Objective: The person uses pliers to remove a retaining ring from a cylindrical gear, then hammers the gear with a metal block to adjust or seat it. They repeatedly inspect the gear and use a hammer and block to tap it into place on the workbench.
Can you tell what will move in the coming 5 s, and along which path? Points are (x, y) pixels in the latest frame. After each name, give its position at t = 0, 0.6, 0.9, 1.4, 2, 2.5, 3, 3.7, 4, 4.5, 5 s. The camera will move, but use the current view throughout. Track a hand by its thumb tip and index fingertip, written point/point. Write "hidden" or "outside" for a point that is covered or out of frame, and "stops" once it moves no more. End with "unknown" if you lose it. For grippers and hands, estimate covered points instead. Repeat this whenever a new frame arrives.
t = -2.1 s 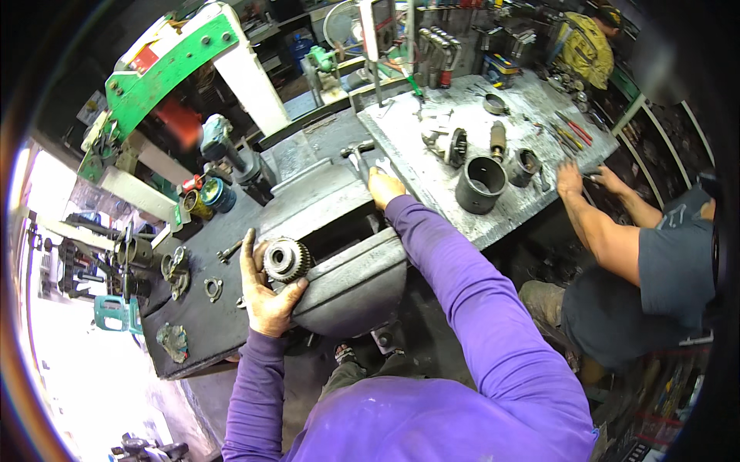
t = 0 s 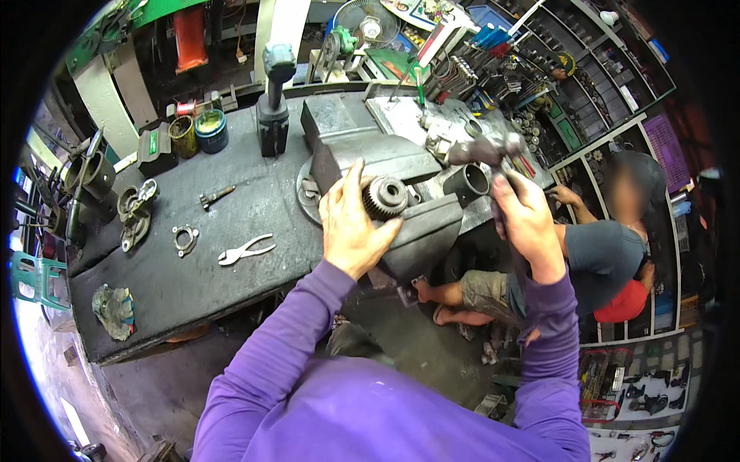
cylindrical toothed gear: (385, 198) (370, 197) (380, 191) (295, 229) (223, 286) (222, 299) (226, 308) (265, 326) (271, 323) (276, 321) (263, 312)
ball-peen hammer: (491, 167) (392, 156) (383, 153) hidden hidden hidden hidden hidden hidden hidden hidden
small dark metal socket: hidden hidden hidden (439, 223) (405, 323) (348, 327) (344, 311) (282, 307) (292, 305) (305, 302) (315, 300)
left hand: (394, 222)/(356, 163) (368, 225)/(360, 151) (379, 218)/(367, 137) (320, 249)/(256, 202) (248, 297)/(212, 259) (245, 306)/(193, 276) (253, 310)/(191, 295) (288, 340)/(245, 308) (291, 343)/(253, 305) (292, 338)/(258, 302) (271, 324)/(242, 296)
right hand: (489, 177)/(487, 197) (397, 172)/(399, 166) (388, 165)/(392, 156) (431, 221)/(432, 214) (399, 326)/(400, 322) (345, 333)/(346, 325) (342, 318)/(342, 309) (295, 334)/(262, 308) (291, 329)/(269, 305) (302, 327)/(278, 303) (315, 314)/(304, 298)

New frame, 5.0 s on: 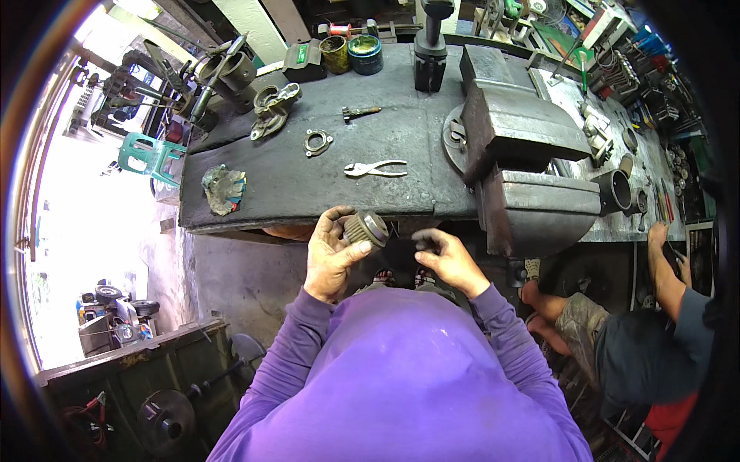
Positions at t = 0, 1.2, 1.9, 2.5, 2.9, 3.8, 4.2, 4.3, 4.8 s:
cylindrical toothed gear: (365, 230) (284, 183) (277, 180) hidden hidden (281, 185) stops
small dark metal socket: (423, 244) (462, 320) (377, 279) hidden hidden hidden (354, 262) (347, 245) hidden
left hand: (367, 244)/(351, 208) (301, 190)/(271, 167) (290, 189)/(264, 163) (289, 183)/(270, 169) (288, 184)/(272, 169) (276, 186)/(262, 169) (290, 192)/(264, 169) (291, 193)/(264, 169) (294, 200)/(267, 171)
right hand: (416, 257)/(413, 238) (452, 325)/(458, 316) (373, 282)/(375, 279) (349, 209)/(355, 201) (374, 219)/(380, 211) (383, 209)/(410, 195) (350, 260)/(354, 254) (346, 244)/(351, 237) (328, 227)/(331, 215)

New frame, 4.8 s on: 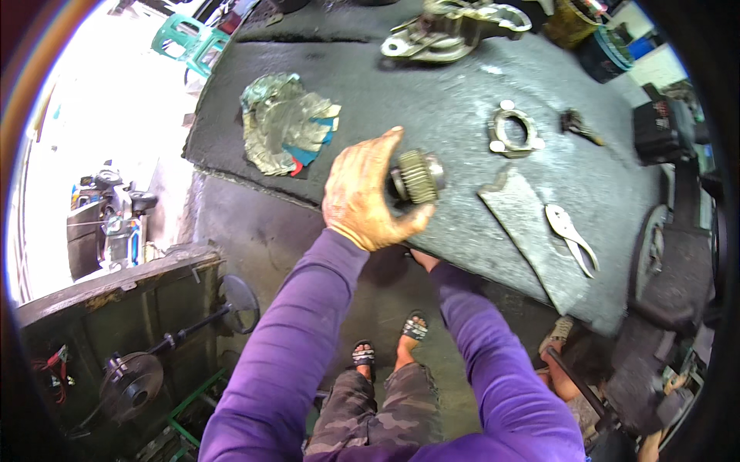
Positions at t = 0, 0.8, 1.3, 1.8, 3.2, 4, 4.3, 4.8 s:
cylindrical toothed gear: (417, 177) (415, 173) (412, 177) (497, 244) (585, 295) (567, 212) (534, 203) (410, 186)
silvery notched metal plate: (534, 237) (534, 237) (534, 237) (534, 237) (534, 237) (534, 237) (534, 237) (520, 223)
dark rusty notched metal plate: hidden (532, 264) (569, 240) (605, 268) (555, 235) (559, 228) (542, 226) (465, 201)
left hand: (424, 205)/(397, 131) (424, 206)/(404, 134) (420, 214)/(420, 146) (485, 319)/(511, 196) (578, 356)/(581, 262) (568, 202)/(567, 189) (523, 169)/(547, 190) (376, 165)/(447, 178)
right hand: (413, 225)/(423, 211) (550, 302)/(539, 307) (614, 280)/(611, 272) (623, 263)/(611, 234) (584, 222)/(561, 197) (555, 218)/(537, 199) (549, 222)/(523, 218) (529, 277)/(553, 244)

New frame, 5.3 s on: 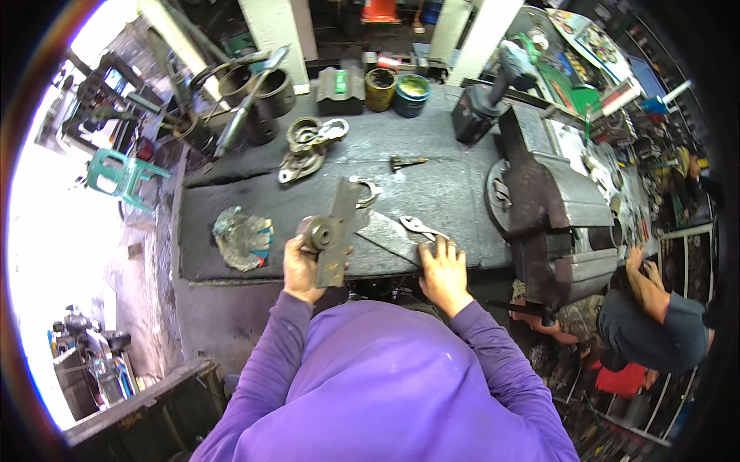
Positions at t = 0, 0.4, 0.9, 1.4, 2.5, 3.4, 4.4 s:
cylindrical toothed gear: (314, 233) (324, 223) (326, 217) (341, 214) (356, 231) (368, 256) (362, 253)
silvery notched metal plate: (393, 237) (391, 238) (408, 227) (413, 196) (450, 203) (438, 206) (438, 206)
dark rusty notched metal plate: (336, 232) (344, 220) (341, 218) (355, 214) (378, 240) (362, 256) (359, 244)
left hand: (298, 235)/(329, 222) (313, 224)/(332, 209) (308, 214)/(336, 207) (333, 211)/(337, 198) (336, 226)/(381, 225) (356, 251)/(385, 254) (336, 251)/(335, 251)
right hand: (423, 279)/(422, 248) (430, 274)/(425, 245) (426, 254)/(426, 249) (425, 234)/(418, 225) (446, 232)/(459, 210) (392, 256)/(378, 242) (413, 262)/(414, 230)

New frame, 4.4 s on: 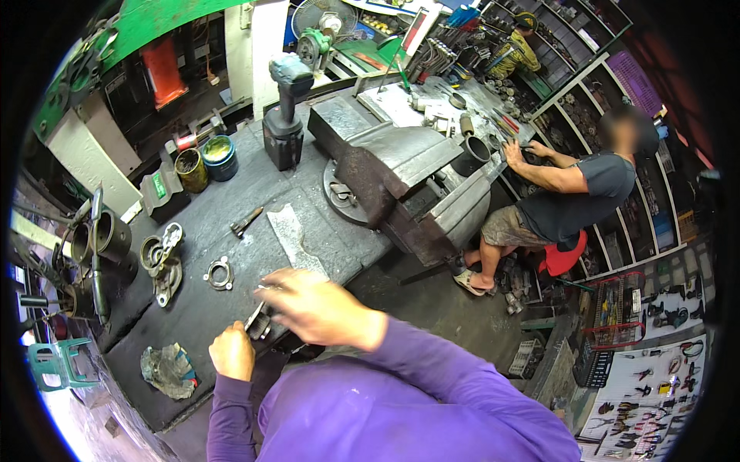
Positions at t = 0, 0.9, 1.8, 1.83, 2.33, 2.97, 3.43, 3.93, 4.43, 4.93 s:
ball-peen hammer: hidden hidden (377, 228) (332, 266) (250, 292) (286, 260) (297, 257) stops
dark rusty notched metal plate: (253, 318) (243, 325) (253, 311) (254, 310) (258, 309) (254, 302) (251, 303) (251, 302) (261, 298) (268, 295)
left hand: (240, 336)/(239, 336) (236, 356)/(229, 352) (249, 343)/(241, 339) (250, 342)/(242, 339) (252, 339)/(247, 332) (251, 337)/(244, 331) (249, 336)/(241, 331) (251, 339)/(241, 331) (256, 334)/(247, 325) (254, 332)/(249, 323)
right hand: (292, 314)/(273, 289) (410, 177)/(408, 168) (418, 250)/(404, 234) (362, 290)/(358, 272) (258, 319)/(272, 309) (296, 275)/(304, 261) (279, 318)/(258, 295) (267, 329)/(275, 294) stops

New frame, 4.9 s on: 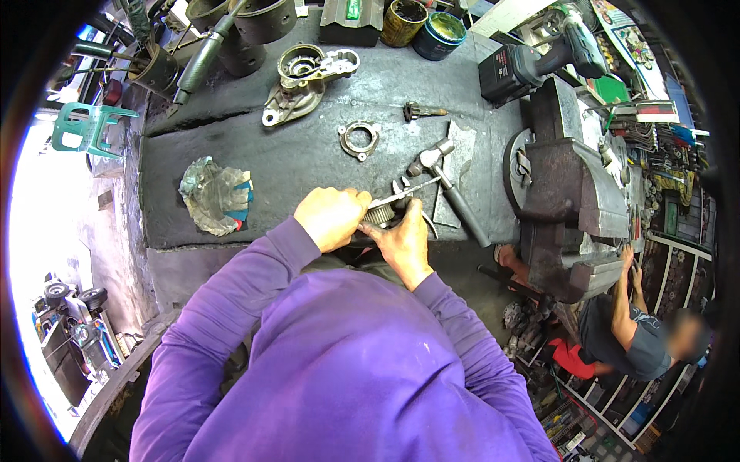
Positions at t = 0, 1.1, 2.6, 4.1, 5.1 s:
ball-peen hammer: (446, 185) (446, 185) (488, 184) (452, 231) (415, 239)
right hand: (360, 226)/(399, 204) (366, 240)/(390, 219) (474, 211)/(468, 232) (446, 245)/(447, 246) (410, 247)/(424, 254)

